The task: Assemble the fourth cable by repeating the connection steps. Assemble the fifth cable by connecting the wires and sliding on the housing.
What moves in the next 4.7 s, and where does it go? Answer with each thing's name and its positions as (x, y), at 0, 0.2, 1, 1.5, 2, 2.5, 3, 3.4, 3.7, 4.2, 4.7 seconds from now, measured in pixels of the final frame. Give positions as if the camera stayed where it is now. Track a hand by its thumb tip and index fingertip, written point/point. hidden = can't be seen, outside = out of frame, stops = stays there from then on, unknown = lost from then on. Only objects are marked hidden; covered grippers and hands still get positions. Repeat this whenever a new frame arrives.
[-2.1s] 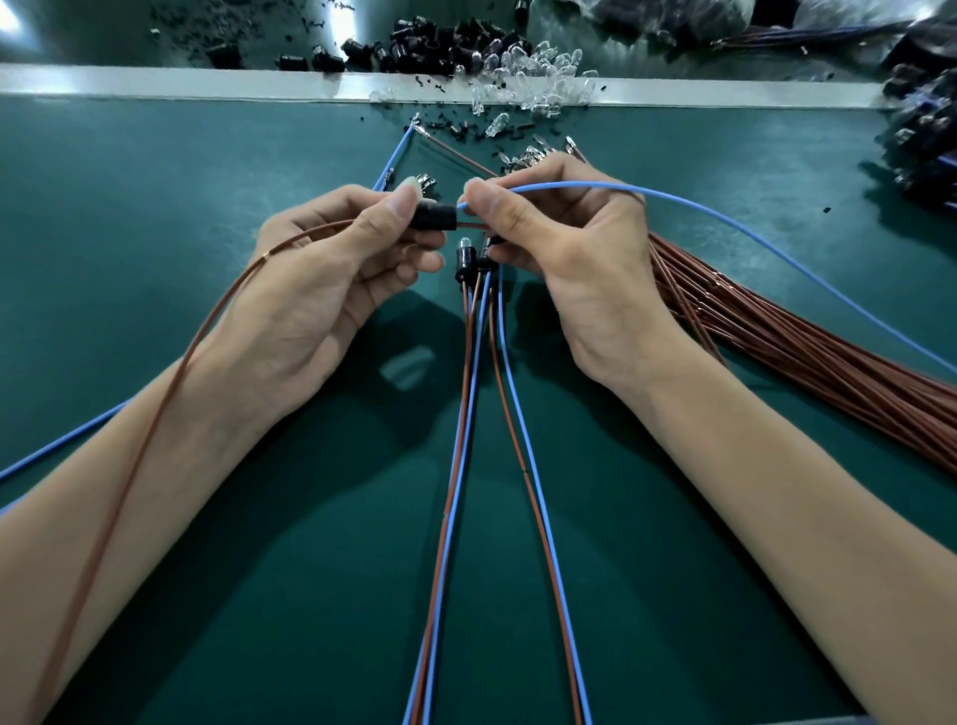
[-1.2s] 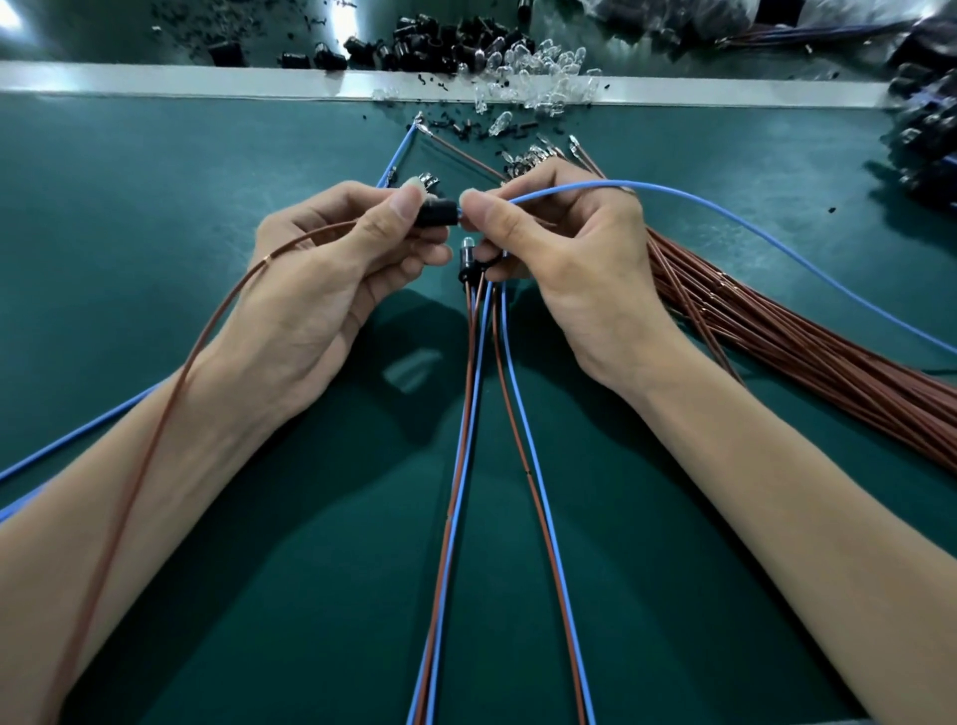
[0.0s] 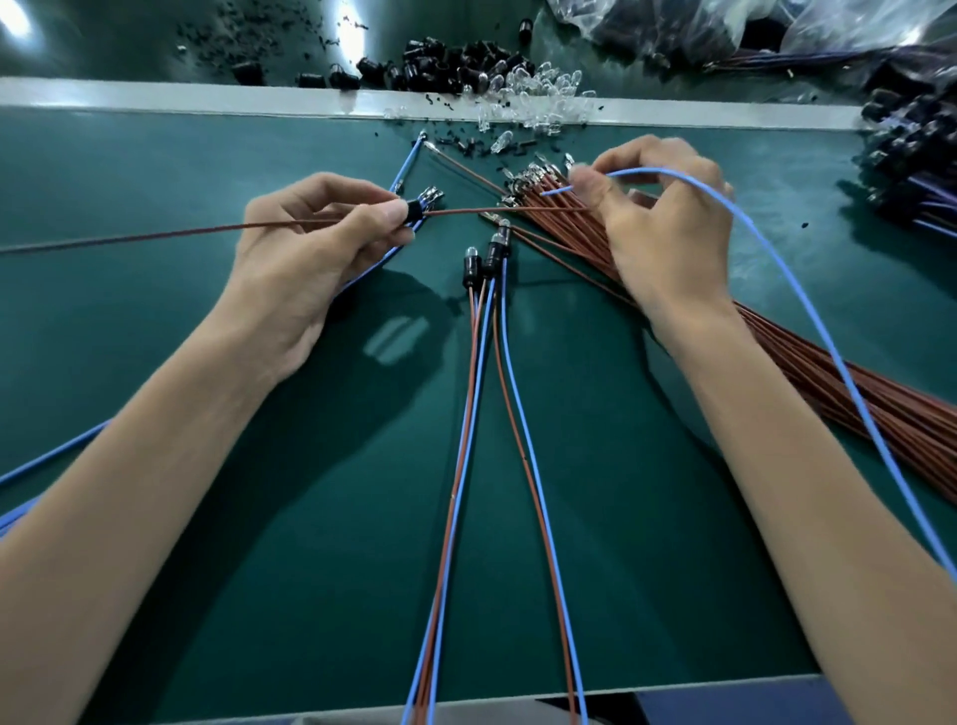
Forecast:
black plastic housing: (413, 212) (426, 235) (361, 210) (370, 229) (317, 223) (298, 261) stops
black plastic housing: hidden hidden hidden hidden hidden hidden (387, 87) (433, 177) (443, 237) (458, 253) (455, 257)
brown wire: (254, 226) (279, 249) (462, 212) (561, 213) (664, 274) stops
blue wire: (792, 280) (839, 136) (731, 180) (731, 180) (731, 180) (718, 180) (717, 183) (667, 215) (663, 229) (656, 246) (658, 244)
left hand: (402, 209)/(394, 207) (416, 214)/(413, 224) (357, 189)/(362, 203) (360, 207)/(360, 219) (307, 196)/(312, 202) (346, 69)/(338, 47) (387, 45)/(368, 66) (448, 186)/(451, 150) (455, 244)/(455, 197) (474, 261)/(468, 209) (476, 266)/(464, 230)
right hand: (572, 164)/(584, 178) (655, 112)/(643, 161) (542, 208)/(535, 209) (585, 207)/(584, 166) (468, 262)/(477, 261) (533, 198)/(523, 178) (518, 196)/(517, 190) (515, 186)/(501, 167) (507, 212)/(496, 203) (498, 228)/(491, 226) (495, 235)/(497, 231)

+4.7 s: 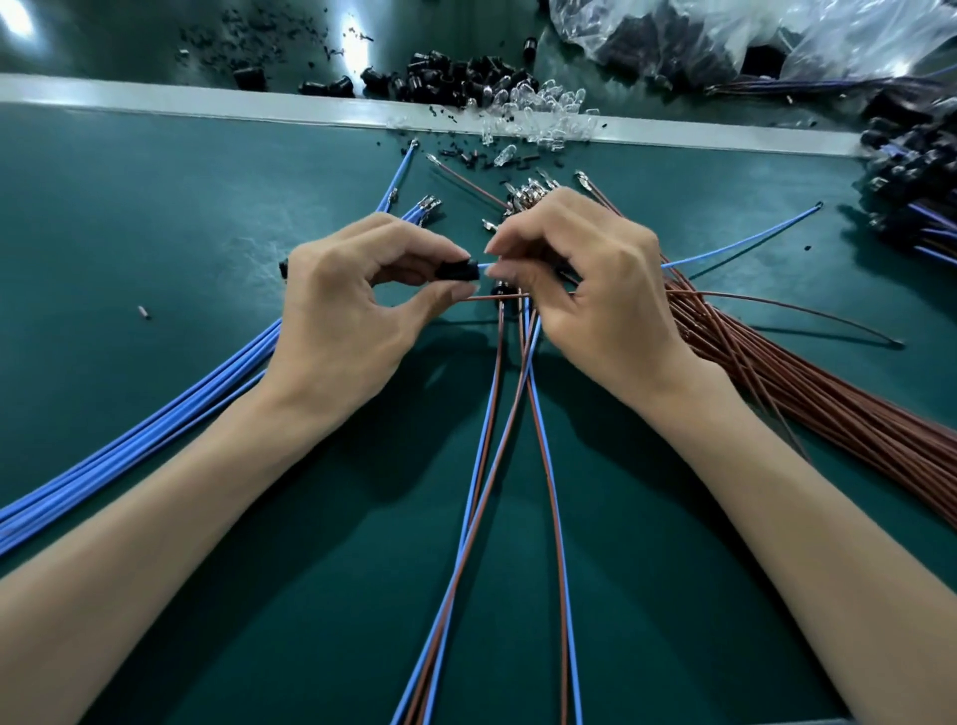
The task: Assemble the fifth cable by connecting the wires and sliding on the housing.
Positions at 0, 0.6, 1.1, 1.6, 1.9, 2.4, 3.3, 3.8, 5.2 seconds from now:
black plastic housing: (458, 271) (461, 270) (460, 279) (461, 269) (463, 268) (426, 238) (445, 248) (448, 252) (468, 276)
brown wire: (673, 292) (673, 292) (673, 292) (673, 292) (673, 292) (697, 276) (708, 274) (699, 286) (669, 301)
blue wire: (670, 265) (664, 262) (667, 247) (539, 270) (516, 268) (477, 231) (486, 252) (483, 255) (650, 236)
left hand: (479, 281)/(467, 243) (482, 278)/(477, 227) (485, 281)/(479, 263) (472, 264)/(457, 256) (476, 262)/(464, 253) (428, 208)/(411, 225) (450, 251)/(443, 226) (453, 257)/(447, 234) (476, 286)/(468, 253)
right hand: (499, 249)/(501, 245) (493, 258)/(495, 256) (516, 255)/(499, 253) (495, 272)/(490, 242) (487, 263)/(488, 255) (526, 243)/(513, 243) (541, 227)/(523, 220) (529, 237)/(509, 229) (494, 256)/(491, 255)

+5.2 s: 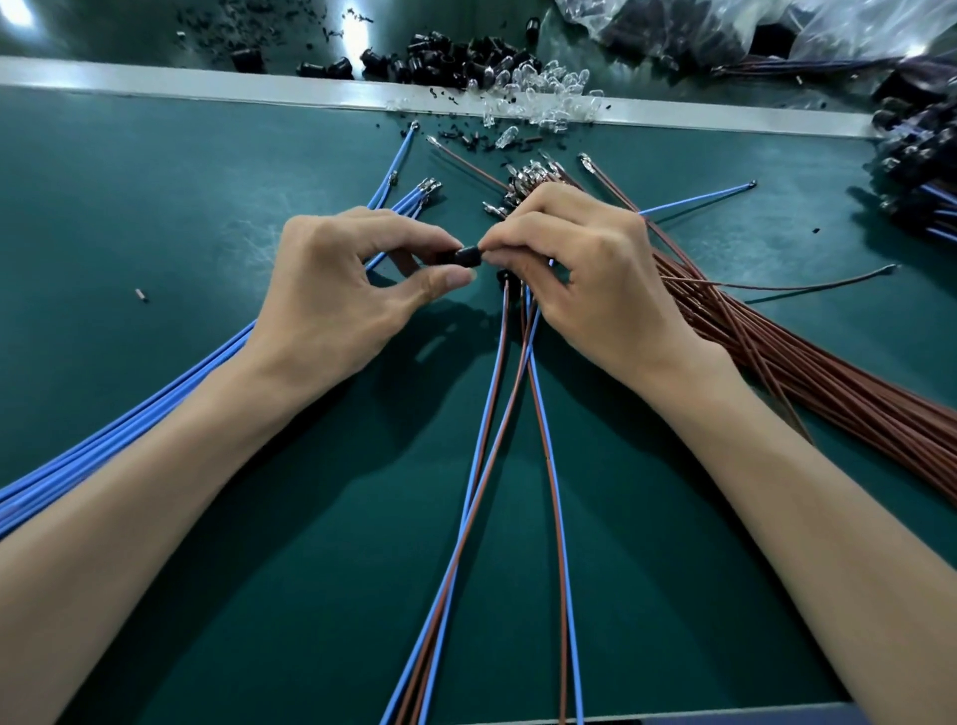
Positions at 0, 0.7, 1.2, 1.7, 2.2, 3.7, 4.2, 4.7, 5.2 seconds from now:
black plastic housing: (465, 257) (457, 265) (459, 257) (432, 241) (429, 240) (433, 230) (438, 253) (438, 260) hidden
brown wire: (670, 280) (665, 273) (485, 253) (477, 240) (471, 241) (247, 213) (278, 243) (281, 246) (270, 250)
blue wire: (650, 211) (542, 261) (485, 253) (473, 246) (468, 246) (245, 261) (269, 284) (271, 289) (257, 285)
left hand: (473, 266)/(465, 234) (467, 255)/(456, 245) (459, 233)/(449, 238) (434, 216)/(426, 218) (434, 224)/(424, 218) (436, 218)/(424, 213) (456, 242)/(454, 229) (470, 254)/(452, 244) (448, 234)/(448, 235)
right hand: (492, 237)/(489, 236) (502, 259)/(495, 226) (498, 238)/(498, 235) (494, 242)/(495, 232) (511, 237)/(504, 231) (497, 250)/(498, 224) (486, 230)/(486, 230) (487, 236)/(490, 239) (507, 190)/(486, 167)

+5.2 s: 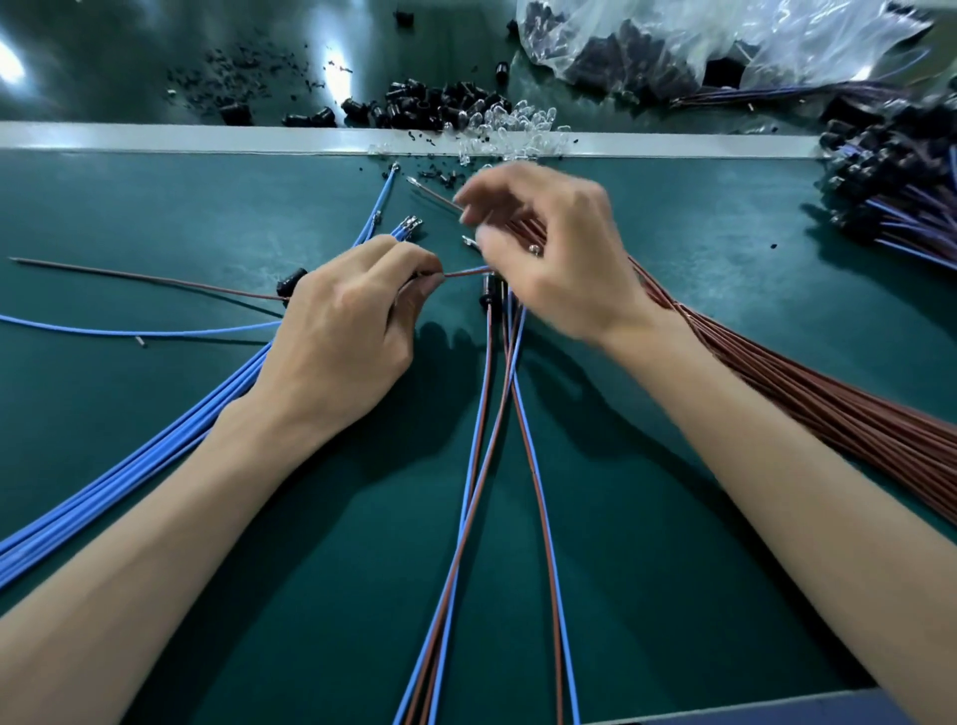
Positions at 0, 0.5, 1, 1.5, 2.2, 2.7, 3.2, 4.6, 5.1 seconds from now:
brown wire: (266, 296) (247, 296) (232, 306) (238, 305) (211, 317) (201, 315) (195, 310) (207, 316) (211, 317)
blue wire: (254, 326) (239, 329) (231, 329) (238, 332) (211, 343) (201, 344) (195, 341) (201, 342) (204, 343)
small clear bulb: hidden hidden hidden (433, 298) (433, 298) (411, 334) (432, 295) (442, 268) (443, 273)
left hand: (431, 270)/(431, 269) (415, 270)/(430, 261) (424, 266)/(410, 273) (432, 276)/(421, 285) (404, 240)/(389, 264) (397, 228)/(384, 273) (403, 236)/(399, 256) (433, 277)/(428, 288) (441, 283)/(437, 296)
right hand: (483, 227)/(462, 206) (478, 154)/(470, 145) (475, 267)/(468, 232) (465, 270)/(469, 262) (436, 320)/(428, 305) (426, 326)/(428, 319) (433, 303)/(439, 282) (445, 276)/(446, 256) (446, 292)/(442, 252)

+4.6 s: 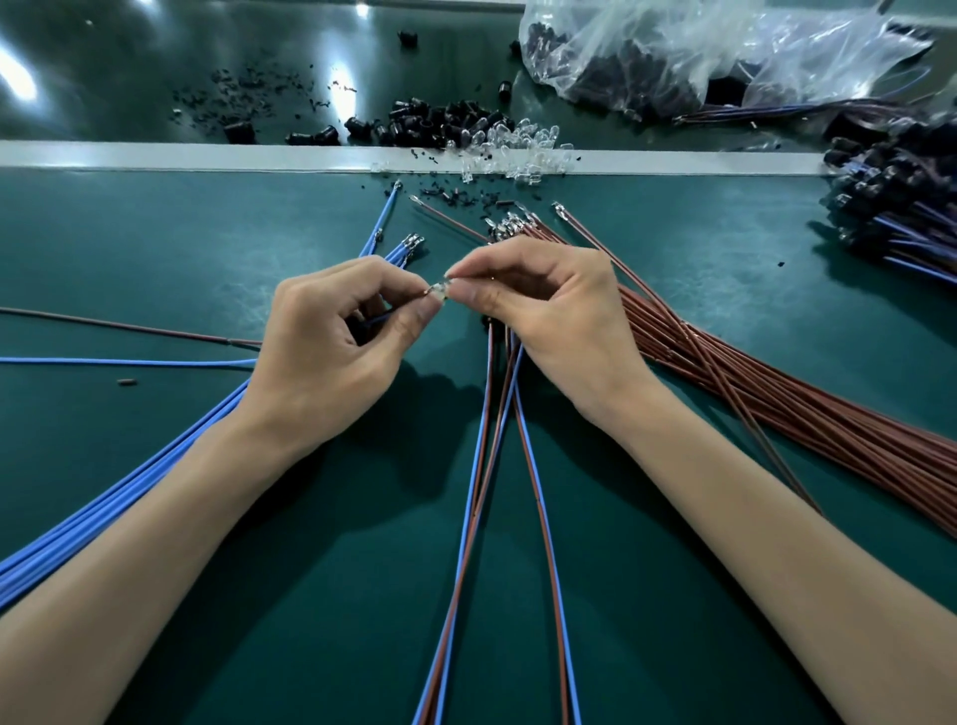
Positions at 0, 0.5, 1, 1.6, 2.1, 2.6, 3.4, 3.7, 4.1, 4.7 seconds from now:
small clear bulb: (444, 287) (445, 291) (446, 288) (435, 289) (447, 302) (444, 306) (446, 292) (444, 293) (449, 302) (447, 291)
right hand: (447, 294)/(448, 274) (448, 310)/(444, 270) (450, 308)/(451, 276) (447, 300)/(437, 287) (452, 310)/(446, 295) (447, 315)/(445, 300) (453, 306)/(450, 255) (449, 313)/(449, 275) (453, 310)/(450, 295) (461, 285)/(446, 282)

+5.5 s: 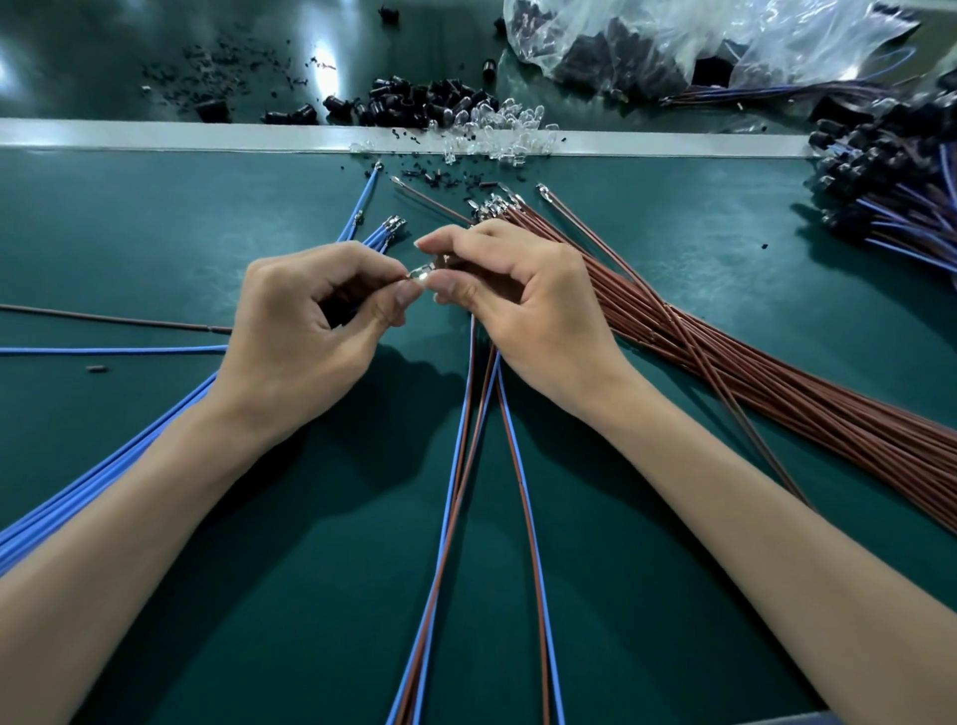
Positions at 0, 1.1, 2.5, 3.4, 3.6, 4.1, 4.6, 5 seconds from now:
blue wire: (176, 350) (173, 349) (177, 345) (180, 343) (179, 344) (179, 339) (178, 341) (170, 329)
small clear bulb: (428, 269) (422, 264) (423, 279) (426, 283) (426, 290) (431, 298) (420, 298) (435, 282)
left hand: (422, 277)/(414, 287) (421, 271)/(414, 280) (405, 245)/(409, 232) (421, 275)/(422, 293) (425, 284)/(426, 306) (431, 303)/(430, 318) (399, 281)/(414, 305) (351, 273)/(367, 276)
right hand: (432, 275)/(423, 240) (429, 275)/(424, 233) (424, 288)/(437, 260) (429, 280)/(436, 261) (428, 282)/(434, 265) (425, 292)/(426, 270) (426, 291)/(427, 274) (444, 278)/(448, 268)

